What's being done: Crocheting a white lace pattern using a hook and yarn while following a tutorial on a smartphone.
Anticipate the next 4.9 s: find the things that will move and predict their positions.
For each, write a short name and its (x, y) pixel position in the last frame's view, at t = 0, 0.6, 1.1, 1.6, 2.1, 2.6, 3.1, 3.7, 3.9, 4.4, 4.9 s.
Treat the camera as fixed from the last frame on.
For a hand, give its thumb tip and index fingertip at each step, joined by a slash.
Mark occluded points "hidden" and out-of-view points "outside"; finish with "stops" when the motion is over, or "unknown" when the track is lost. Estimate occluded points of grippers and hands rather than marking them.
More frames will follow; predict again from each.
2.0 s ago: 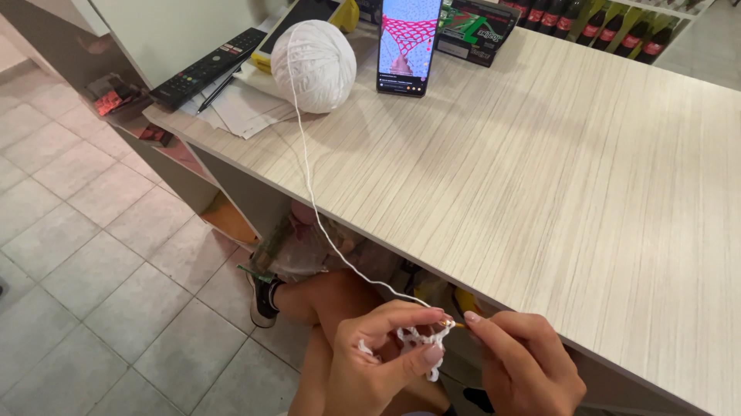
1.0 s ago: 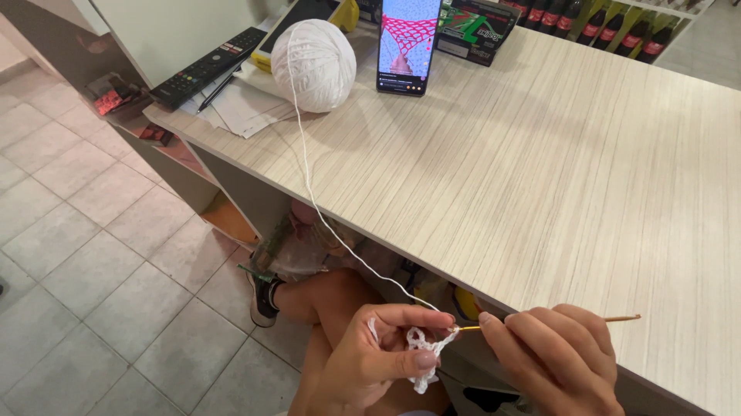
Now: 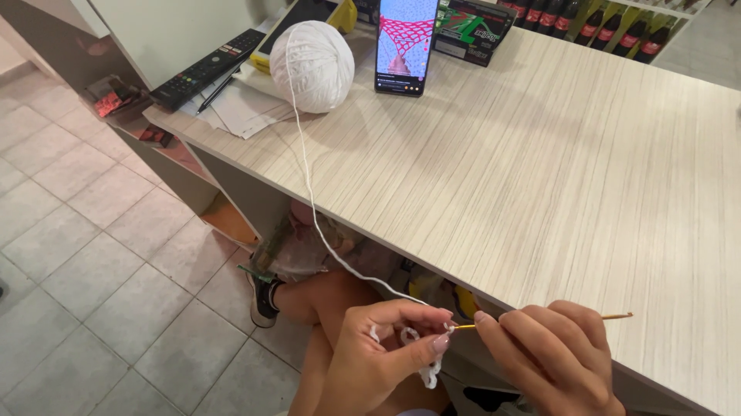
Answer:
gold crochet hook: (533, 321) (507, 324) (442, 333) (447, 327) (453, 321) (502, 322) (516, 316) (465, 336) (459, 330) (444, 328) (457, 312)
white crocheted lace piece: (428, 356) (423, 364) (419, 355) (448, 349) (429, 347) (422, 356) (418, 362) (419, 367) (421, 363) (410, 353) (443, 351)
left hand: (448, 340)/(451, 321) (447, 345)/(453, 331) (449, 342)/(450, 317) (455, 336)/(464, 319) (441, 321)/(446, 314) (442, 334)/(448, 322) (439, 336)/(447, 330) (439, 344)/(449, 317) (444, 345)/(453, 320) (443, 337)/(450, 306) (450, 321)/(454, 300)
right hand: (506, 375)/(482, 324) (497, 331)/(479, 322) (473, 344)/(449, 331) (464, 334)/(457, 332) (469, 329)/(456, 322) (488, 313)/(478, 312) (506, 317)/(480, 318) (506, 324)/(477, 327) (491, 325)/(469, 323) (482, 333)/(453, 325) (473, 324)/(461, 309)

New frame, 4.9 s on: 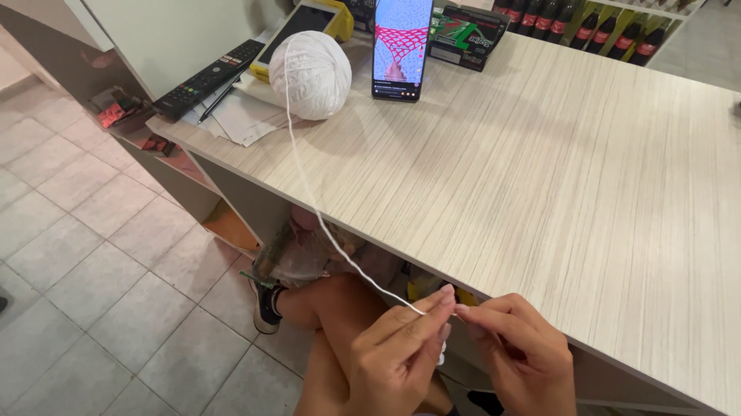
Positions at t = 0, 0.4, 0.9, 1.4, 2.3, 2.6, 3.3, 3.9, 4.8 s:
gold crochet hook: (455, 313) (450, 317) (502, 327) (458, 328) (446, 325) (454, 333) (504, 339) (516, 340) (535, 339)
white crocheted lace piece: (441, 351) (426, 349) (422, 365) (432, 363) (425, 370) (427, 371) (420, 387) (422, 389) (416, 377)
left hand: (447, 321)/(451, 300) (440, 323)/(441, 307) (442, 335)/(450, 323) (452, 344)/(452, 333) (446, 331)/(452, 324) (445, 336)/(452, 338) (447, 348)/(452, 353) (450, 359)/(456, 339) (441, 347)/(445, 337)
right hand: (471, 325)/(459, 310) (464, 323)/(461, 316) (485, 316)/(470, 315) (485, 321)/(470, 320) (474, 331)/(454, 319) (483, 329)/(463, 322) (488, 332)/(472, 328) (495, 330)/(477, 329) (506, 333)/(484, 332)

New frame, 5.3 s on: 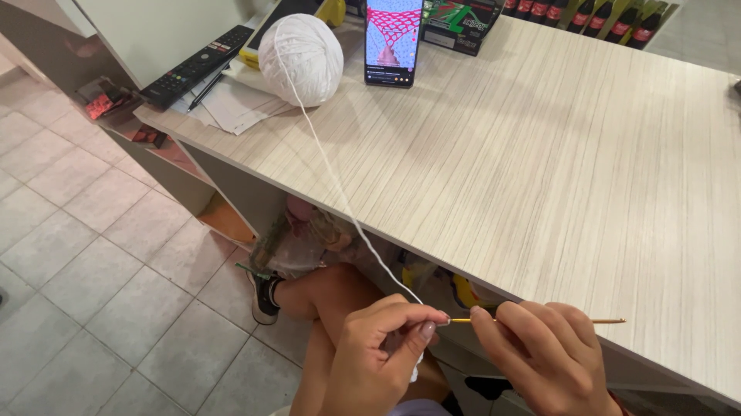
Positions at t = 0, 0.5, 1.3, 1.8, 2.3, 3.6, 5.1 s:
gold crochet hook: (533, 321) (462, 320) (448, 317) (448, 318) (499, 322) (510, 325) (441, 335)
white crocheted lace piece: (413, 362) (427, 364) (425, 345) (426, 370) (422, 375) (409, 379) (409, 384)
left hand: (431, 322)/(447, 320) (451, 329)/(453, 297) (447, 318)/(444, 303) (451, 330)/(449, 303) (447, 347)/(457, 304) (437, 347)/(457, 301) (439, 354)/(454, 301)
right hand: (503, 313)/(482, 320) (506, 314)/(476, 315) (471, 324)/(458, 317) (463, 325)/(457, 315) (491, 311)/(474, 314) (508, 321)/(482, 319) (464, 345)/(441, 326)

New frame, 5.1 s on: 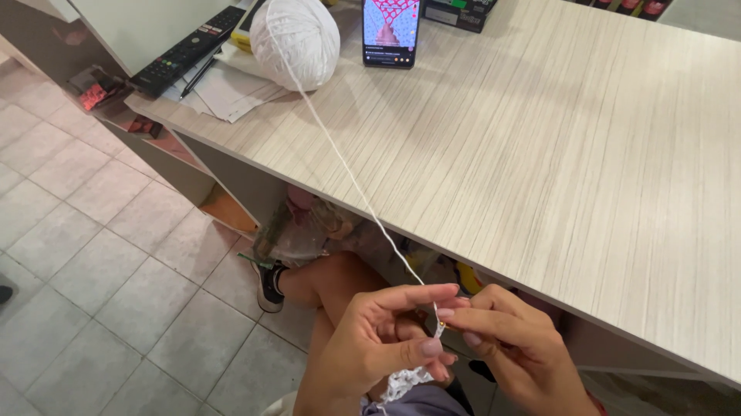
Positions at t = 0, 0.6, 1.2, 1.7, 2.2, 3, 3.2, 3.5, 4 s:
gold crochet hook: (443, 324) (458, 306) (459, 309) (459, 310) (456, 312) (451, 316) (449, 316) (446, 317) (452, 311)
white crocheted lace piece: (411, 374) (417, 353) (419, 356) (424, 357) (435, 343) (444, 343) (442, 343) (441, 339) hidden
left hand: (442, 344)/(457, 290) (439, 342)/(454, 288) (437, 342)/(456, 292) (437, 333)/(458, 295) (441, 328)/(459, 296) (447, 337)/(457, 300) (447, 332)/(455, 303) (447, 327)/(455, 303) (442, 317)/(453, 285)
right hand: (467, 333)/(444, 315) (477, 316)/(458, 297) (479, 320)/(460, 301) (479, 320)/(460, 303) (477, 321)/(459, 306) (471, 326)/(454, 311) (472, 327)/(453, 310) (465, 327)/(448, 312) (472, 320)/(458, 305)

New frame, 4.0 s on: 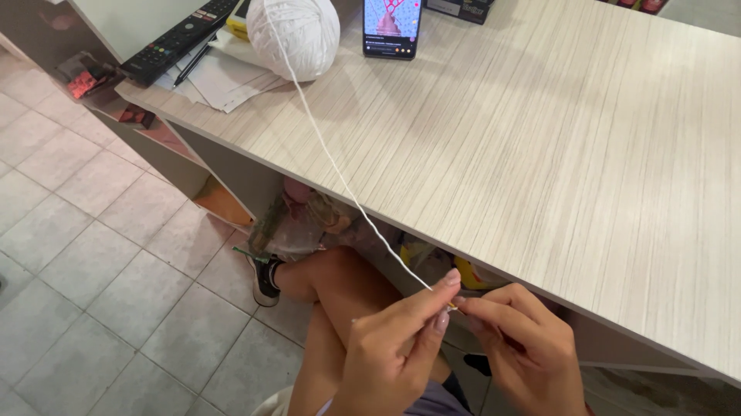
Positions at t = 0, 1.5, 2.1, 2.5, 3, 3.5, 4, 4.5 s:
gold crochet hook: (453, 307) (520, 318) (535, 321) (464, 314) (456, 316) (513, 321) (515, 314) (454, 326)
white crocheted lace piece: hidden (441, 348) (413, 380) (427, 355) (421, 337) (439, 330) (434, 351) (442, 362)
left hand: (444, 314)/(456, 282) (448, 334)/(454, 322) (446, 349)/(460, 319) (453, 335)/(459, 303) (450, 325)/(458, 302) (447, 337)/(459, 304) (444, 335)/(461, 310) (460, 339)/(472, 298)
right hand: (472, 316)/(459, 301) (504, 310)/(480, 313) (499, 321)/(483, 320) (506, 316)/(477, 311) (475, 320)/(470, 317) (488, 314)/(478, 315) (521, 311)/(486, 315) (477, 335)/(456, 323)

